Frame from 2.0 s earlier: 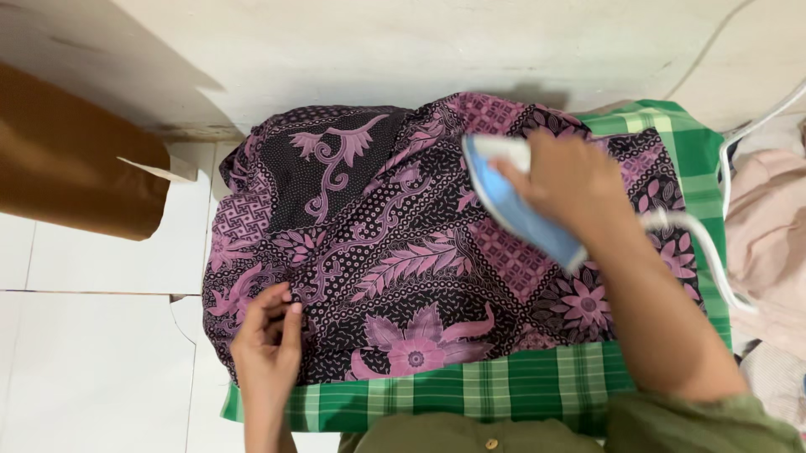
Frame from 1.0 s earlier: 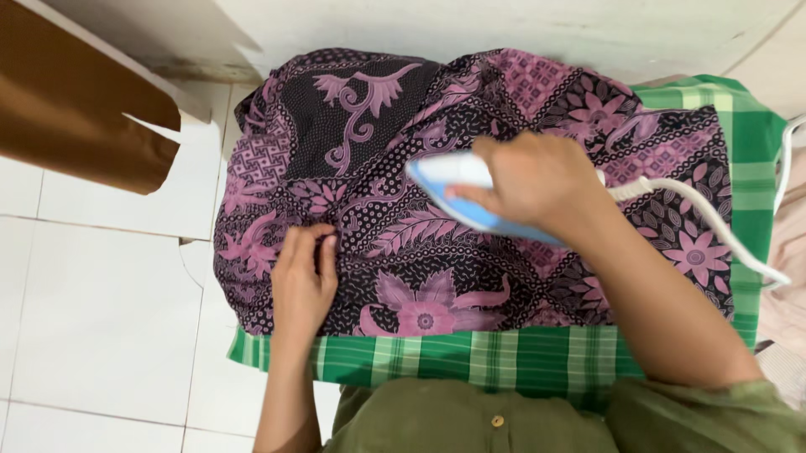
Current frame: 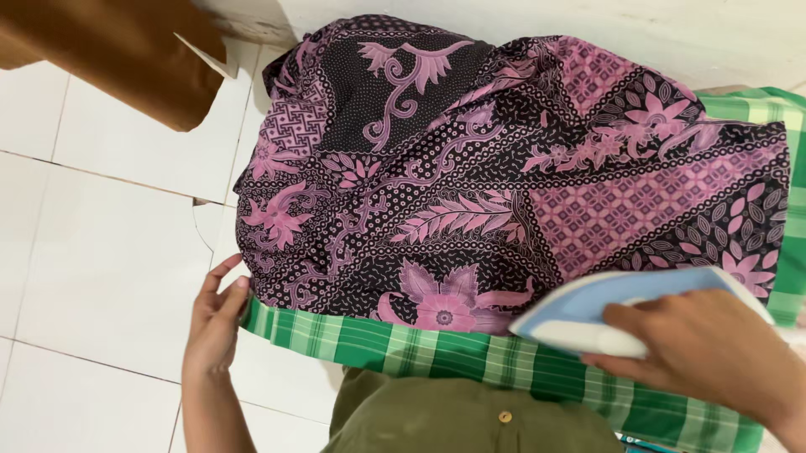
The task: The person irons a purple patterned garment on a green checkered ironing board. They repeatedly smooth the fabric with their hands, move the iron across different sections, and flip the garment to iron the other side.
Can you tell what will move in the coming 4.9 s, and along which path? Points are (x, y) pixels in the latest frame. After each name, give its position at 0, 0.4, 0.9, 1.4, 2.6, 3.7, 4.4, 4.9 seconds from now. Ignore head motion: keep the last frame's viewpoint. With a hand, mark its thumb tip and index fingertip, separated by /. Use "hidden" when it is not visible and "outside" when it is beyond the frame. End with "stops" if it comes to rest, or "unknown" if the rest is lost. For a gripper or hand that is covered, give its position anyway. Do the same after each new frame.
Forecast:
blue and white iron: (630, 317) (481, 277) (486, 287) (457, 298) (477, 303) (554, 243) (513, 266) (544, 242)
purple patterned garment: (481, 186) (476, 185) (459, 187) (458, 185) (467, 182) (474, 183) (470, 188) (470, 191)
left hand: (244, 280)/(240, 258) (256, 261)/(237, 238) (233, 269)/(215, 257) (244, 275)/(225, 255) (238, 279)/(219, 261) (232, 282)/(216, 260) stops
right hand: (595, 363)/(608, 330) (441, 320)/(452, 276) (444, 328)/(463, 289) (414, 338)/(433, 297) (436, 350)/(454, 313) (518, 263)/(548, 236) (470, 324)/(477, 276) (497, 299)/(510, 257)

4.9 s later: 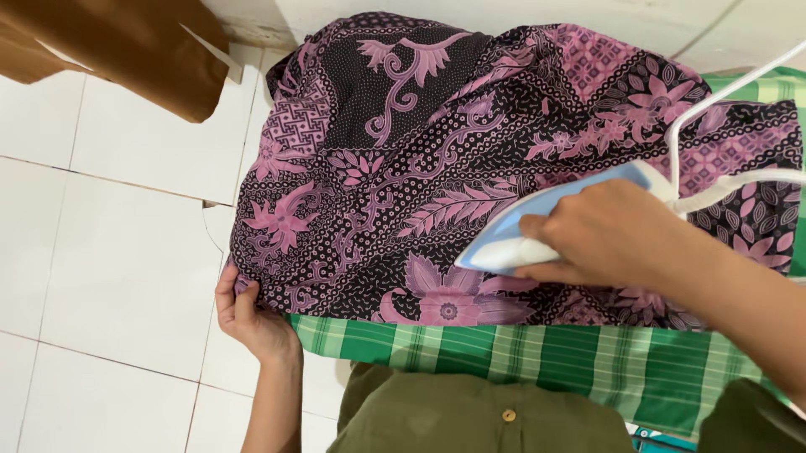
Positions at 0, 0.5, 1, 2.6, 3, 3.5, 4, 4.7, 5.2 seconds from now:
blue and white iron: (564, 224) (559, 236) (663, 291) (706, 330) (776, 338) outside outside outside (765, 341)
purple patterned garment: (484, 179) (485, 176) (483, 182) (504, 184) stops
right hand: (520, 284)/(529, 242) (516, 294)/(532, 255) (602, 321)/(628, 288) (701, 337)/(720, 309) (779, 315)/outside outside outside outside (769, 301)/outside

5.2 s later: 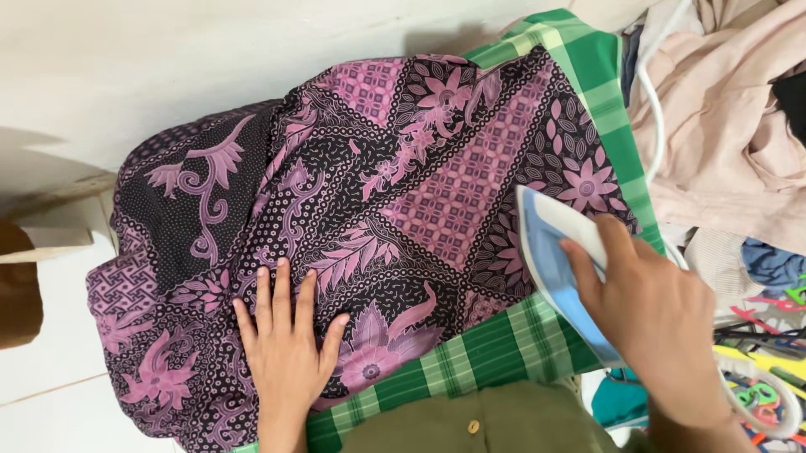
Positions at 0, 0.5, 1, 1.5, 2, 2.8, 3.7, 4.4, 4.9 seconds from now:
blue and white iron: (579, 267) (547, 87) (529, 273) (479, 225) (513, 293) (479, 325) (453, 209) (489, 310) (658, 179)
left hand: (344, 313)/(308, 272) (344, 316)/(310, 276) (346, 314)/(308, 273) (340, 317)/(305, 277) (342, 314)/(306, 274) (342, 317)/(307, 275) (341, 320)/(307, 279) (327, 361)/(284, 280) (336, 343)/(308, 283)
right hand: (563, 234)/(595, 221) (535, 38)/(573, 29) (530, 278)/(549, 236) (461, 198)/(486, 167) (496, 359)/(501, 309) (444, 392)/(470, 352) (402, 242)/(439, 199) (435, 346)/(472, 318) (628, 140)/(648, 140)

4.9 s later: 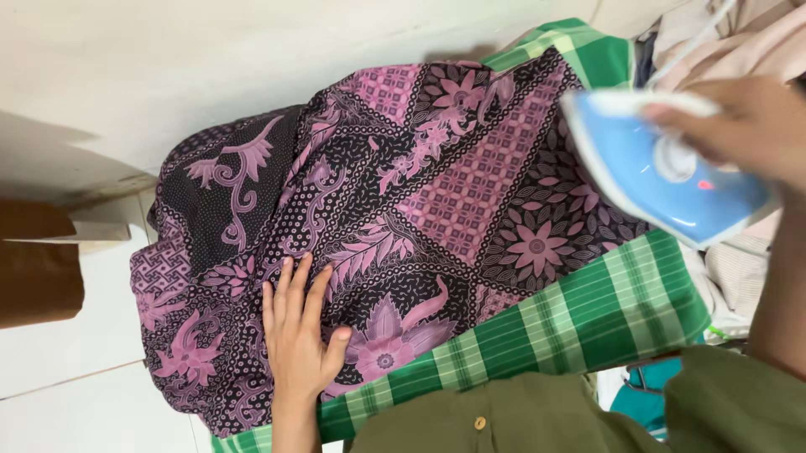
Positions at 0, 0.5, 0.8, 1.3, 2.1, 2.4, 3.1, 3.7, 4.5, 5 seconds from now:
blue and white iron: (667, 161) (739, 80) (688, 89) (649, 88) (649, 88) (649, 88) (649, 88) (649, 88) (681, 85) outside
purple patterned garment: (370, 224) (370, 224) (370, 224) (370, 224) (357, 209) (298, 99) (389, 197) (393, 191) (401, 185) (401, 185)
left hand: (351, 321)/(325, 265) (464, 303)/(441, 234) (495, 317)/(472, 251) (259, 341)/(218, 320) (64, 334)/(71, 341) outside (254, 335)/(236, 359) (323, 392)/(321, 378) (446, 272)/(444, 239) (480, 285)/(484, 233)
right hand: (641, 129)/(662, 130) (718, 106)/(733, 88) (661, 112)/(671, 108) (660, 102)/(670, 89) (569, 64)/(574, 68) outside (551, 62)/(555, 39) (477, 315)/(455, 305) (654, 131)/(661, 123) (789, 29)/outside

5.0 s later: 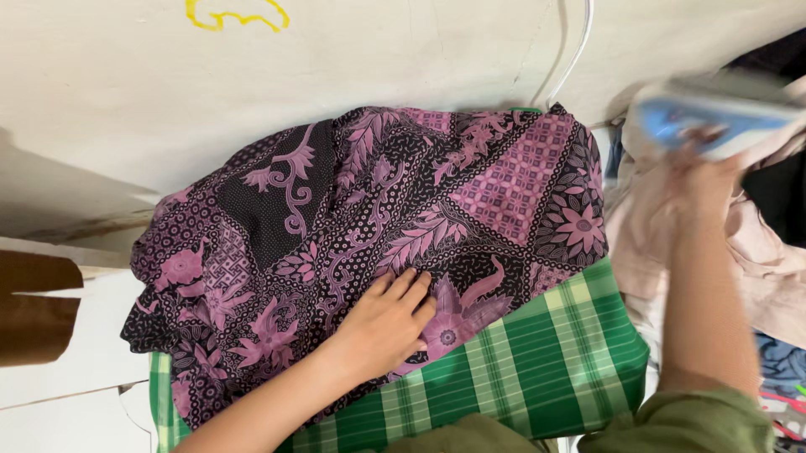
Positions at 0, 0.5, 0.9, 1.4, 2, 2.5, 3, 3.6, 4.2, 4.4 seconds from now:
blue and white iron: (712, 116) (558, 114) (418, 276) (411, 296) (446, 253) (429, 260) (412, 268) (406, 269) (371, 291) (368, 285)
purple patterned garment: (375, 245) (375, 245) (375, 245) (375, 245) (375, 245) (344, 249) (319, 254) stops
left hand: (424, 350)/(429, 300) (297, 304)/(288, 288) (257, 273)/(218, 264) (222, 269)/(196, 265) (306, 400)/(297, 386) (348, 325)/(332, 308) (342, 346)/(338, 285) (330, 349)/(301, 288) (217, 275)/(199, 285) (217, 276)/(195, 281)
right hand: (694, 137)/(719, 124) (611, 109)/(579, 82) (426, 304)/(397, 279) (406, 315)/(397, 272) (437, 246)/(443, 208) (418, 254)/(427, 214) (396, 265)/(411, 230) (382, 258)/(407, 228) (357, 299)/(374, 263) (356, 291)/(377, 253)

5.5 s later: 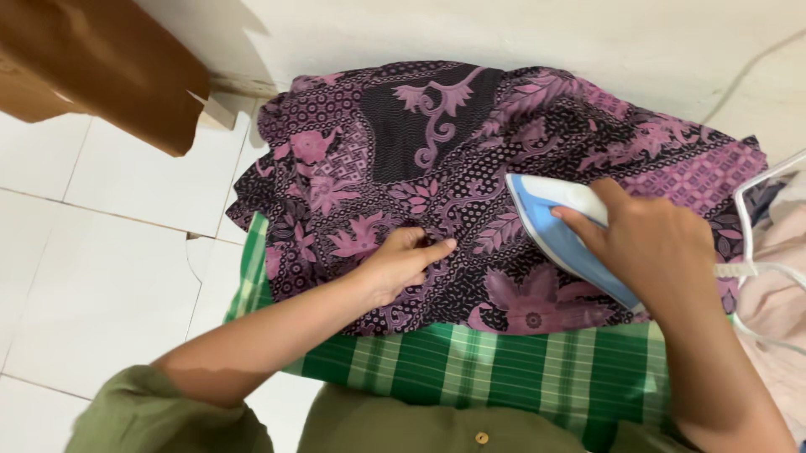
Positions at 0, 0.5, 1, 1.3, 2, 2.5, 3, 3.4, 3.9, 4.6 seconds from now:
blue and white iron: (579, 235) (574, 237) (574, 237) (576, 237) (580, 237) (571, 270) (534, 296) (501, 275) (468, 270) (427, 234)
left hand: (451, 245)/(450, 249) (454, 246)/(438, 239) (456, 232)/(477, 245) (391, 240)/(392, 244) (306, 336)/(320, 311) (422, 275)/(412, 234) (443, 294)/(424, 218) (440, 296)/(402, 212) (373, 226)/(355, 190) (317, 212)/(309, 195)
right hand: (556, 213)/(605, 208) (555, 220)/(602, 215) (557, 222)/(599, 211) (560, 223)/(607, 215) (567, 216)/(607, 199) (561, 251)/(601, 243) (518, 306)/(545, 272) (493, 280)/(517, 250) (460, 270)/(491, 249) (409, 232)/(438, 211)

